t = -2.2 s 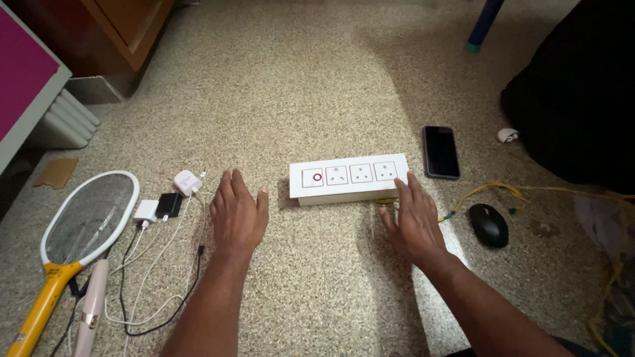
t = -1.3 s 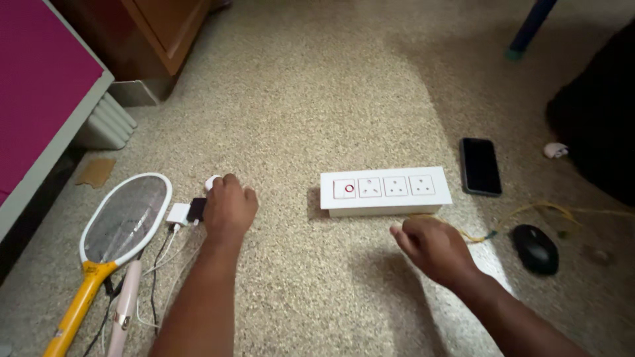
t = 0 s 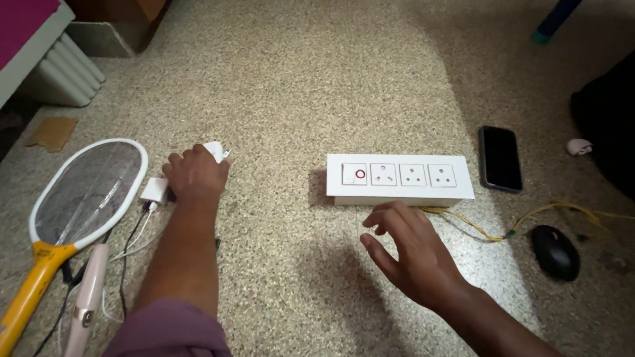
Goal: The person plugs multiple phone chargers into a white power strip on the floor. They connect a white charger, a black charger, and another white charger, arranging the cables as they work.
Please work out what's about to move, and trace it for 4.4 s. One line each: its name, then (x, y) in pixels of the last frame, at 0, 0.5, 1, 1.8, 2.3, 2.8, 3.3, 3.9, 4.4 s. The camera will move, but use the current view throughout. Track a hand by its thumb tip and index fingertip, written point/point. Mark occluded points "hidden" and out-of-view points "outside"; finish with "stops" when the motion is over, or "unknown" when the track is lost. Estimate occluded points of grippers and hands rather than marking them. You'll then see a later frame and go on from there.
white charger adapter: (213, 151) (259, 105) (418, 217) (383, 155) (302, 108) (233, 133) (350, 206) (365, 176) (329, 169)
white charging cable: hidden (222, 304) (195, 322) (208, 312) (482, 318) (490, 313) outside outside outside
left hand: (231, 160)/(197, 152) (241, 100)/(261, 108) (386, 218)/(388, 199) (382, 160)/(368, 150) (299, 94)/(302, 98) (238, 120)/(252, 124) (332, 189)/(346, 187) (339, 164)/(352, 173) (309, 149)/(314, 136)
right hand: (363, 242)/(369, 224) (383, 242)/(392, 225) (414, 249)/(416, 239) (414, 186)/(407, 180) (442, 192)/(433, 209) (577, 74)/(547, 88) (363, 232)/(358, 231) (383, 198)/(355, 213) (387, 203)/(377, 220)

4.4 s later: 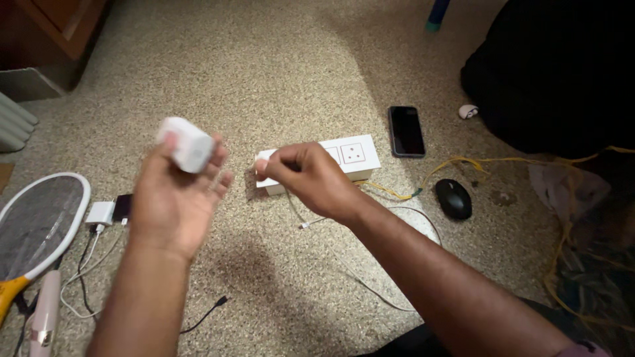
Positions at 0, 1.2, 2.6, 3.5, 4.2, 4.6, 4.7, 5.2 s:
white charger adapter: (186, 144) (204, 171) (275, 181) (256, 167) (217, 174) (241, 174) (245, 175) (254, 188)
white charging cable: (433, 226) (378, 240) (318, 232) (293, 183) (313, 201) (291, 269) stops
left hand: (174, 135)/(194, 128) (195, 165)/(207, 168) (265, 176)/(283, 181) (247, 166)/(262, 168) (202, 163)/(219, 174) (225, 165)/(244, 174) (230, 167)/(250, 175) (256, 181)/(271, 190)
right hand: (258, 167)/(260, 183) (315, 169)/(306, 184) (299, 201)/(302, 215) (305, 189)/(304, 199) (323, 155)/(313, 164) (280, 181)/(265, 200) (278, 182)/(265, 201) (292, 185)/(286, 188)

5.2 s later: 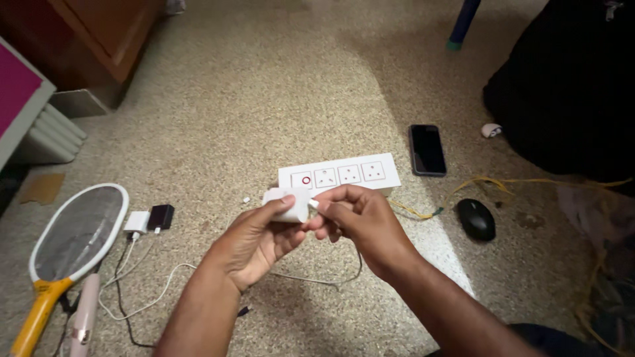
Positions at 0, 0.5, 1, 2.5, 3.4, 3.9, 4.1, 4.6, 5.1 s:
white charger adapter: (287, 205) (291, 206) (291, 199) (339, 181) (397, 166) (381, 163) (386, 159) (378, 160) (372, 162)
white charging cable: (322, 283) (315, 282) (316, 281) (317, 276) (325, 255) (314, 254) (310, 252) (299, 252) (301, 251)
left hand: (290, 199)/(302, 207) (294, 202)/(302, 207) (297, 199)/(302, 200) (310, 195)/(320, 207) (298, 210)/(296, 173) (293, 215)/(290, 171) (291, 210)/(287, 168) (286, 201)/(283, 167) (286, 204)/(283, 170)
right hand: (324, 205)/(317, 207) (324, 210)/(317, 207) (324, 206)/(321, 204) (344, 200)/(341, 180) (399, 174)/(406, 159) (387, 169)/(387, 150) (392, 166)/(388, 151) (384, 162)/(380, 156) (377, 154)/(379, 161)

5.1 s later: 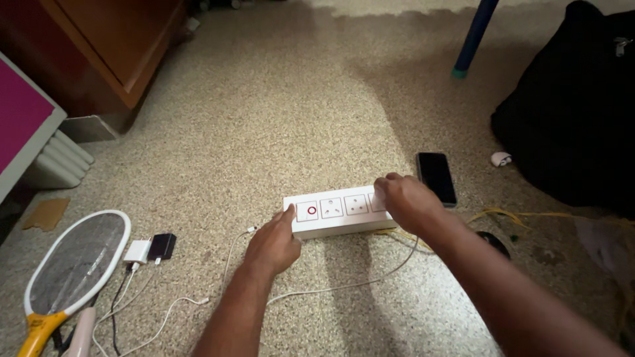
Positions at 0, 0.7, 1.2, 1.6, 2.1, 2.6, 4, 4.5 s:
white charging cable: (306, 292) (305, 296) (302, 297) (301, 298) (291, 301) (288, 307) stops
black charger adapter: (162, 247) (162, 247) (162, 247) (162, 247) (162, 247) hidden (265, 233) (269, 210)
white charging cable: (139, 292) (139, 292) (139, 292) (139, 292) (139, 292) hidden (292, 317) (301, 316)
left hand: (291, 240)/(288, 204) (299, 233)/(290, 205) (295, 231)/(288, 208) (295, 229)/(288, 208) (303, 235)/(290, 210) (189, 227)/(173, 218) (266, 224)/(275, 222) (266, 201)/(276, 203)
right hand: (383, 191)/(384, 197) (386, 196)/(381, 196) (377, 200)/(379, 193) (378, 201)/(381, 194) (394, 211)/(382, 189) (384, 233)/(379, 199) (291, 249)/(292, 245) (291, 212)/(293, 219)

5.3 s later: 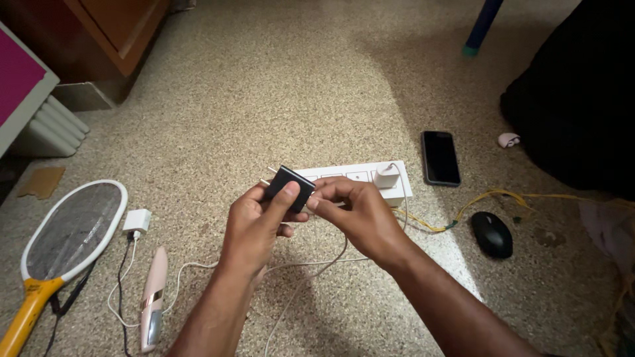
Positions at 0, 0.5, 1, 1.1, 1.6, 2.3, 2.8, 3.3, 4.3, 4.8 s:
black charger adapter: (290, 188) (289, 192) (289, 193) (288, 194) (285, 193) (288, 196) (300, 223) (238, 176) (111, 202) (112, 196)
white charging cable: (303, 284) (306, 282) (304, 283) (304, 285) (300, 285) (299, 284) (286, 304) (249, 272) (364, 193) (363, 222)
left hand: (291, 186)/(295, 187) (288, 188)/(297, 192) (286, 188)/(299, 192) (287, 187)/(298, 191) (289, 188)/(292, 186) (278, 186)/(287, 191) (302, 218)/(314, 212) (227, 170)/(248, 163) (94, 199)/(111, 208) (96, 195)/(111, 207)
right hand: (310, 203)/(312, 214) (309, 204)/(312, 212) (311, 201)/(312, 211) (310, 202)/(311, 210) (307, 208)/(306, 215) (304, 213)/(307, 221) (354, 166)/(346, 182) (261, 245)/(245, 261) (620, 160)/(607, 167) outside/(633, 156)

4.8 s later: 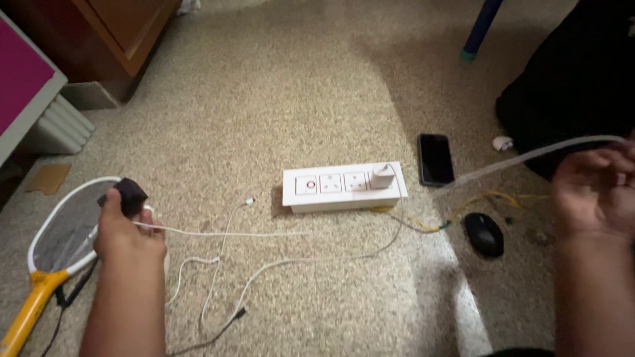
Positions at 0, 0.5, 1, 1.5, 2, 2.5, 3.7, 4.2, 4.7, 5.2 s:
black charger adapter: (125, 197) (185, 177) (231, 199) (267, 218) (264, 214) (271, 217) (279, 228) (271, 215) (267, 218) (285, 224)
white charging cable: (367, 226) (368, 254) (319, 303) (315, 334) (343, 339) (349, 342) (328, 333) (343, 332) (320, 333) (321, 328)
left hand: (109, 196)/(123, 208) (171, 173)/(187, 178) (212, 186)/(239, 193) (265, 205)/(272, 219) (262, 204)/(272, 210) (274, 208)/(278, 214) (264, 206)/(286, 231) (255, 195)/(271, 212) (255, 198)/(272, 217) (274, 201)/(292, 220)
right hand: outside/(632, 166) (609, 81)/(556, 91) (314, 162)/(302, 156) (297, 223)/(289, 228) (295, 224)/(291, 224) (292, 225)/(289, 227) (292, 236)/(293, 236) (291, 232)/(296, 224) (286, 238)/(286, 231) (303, 245)/(294, 209)

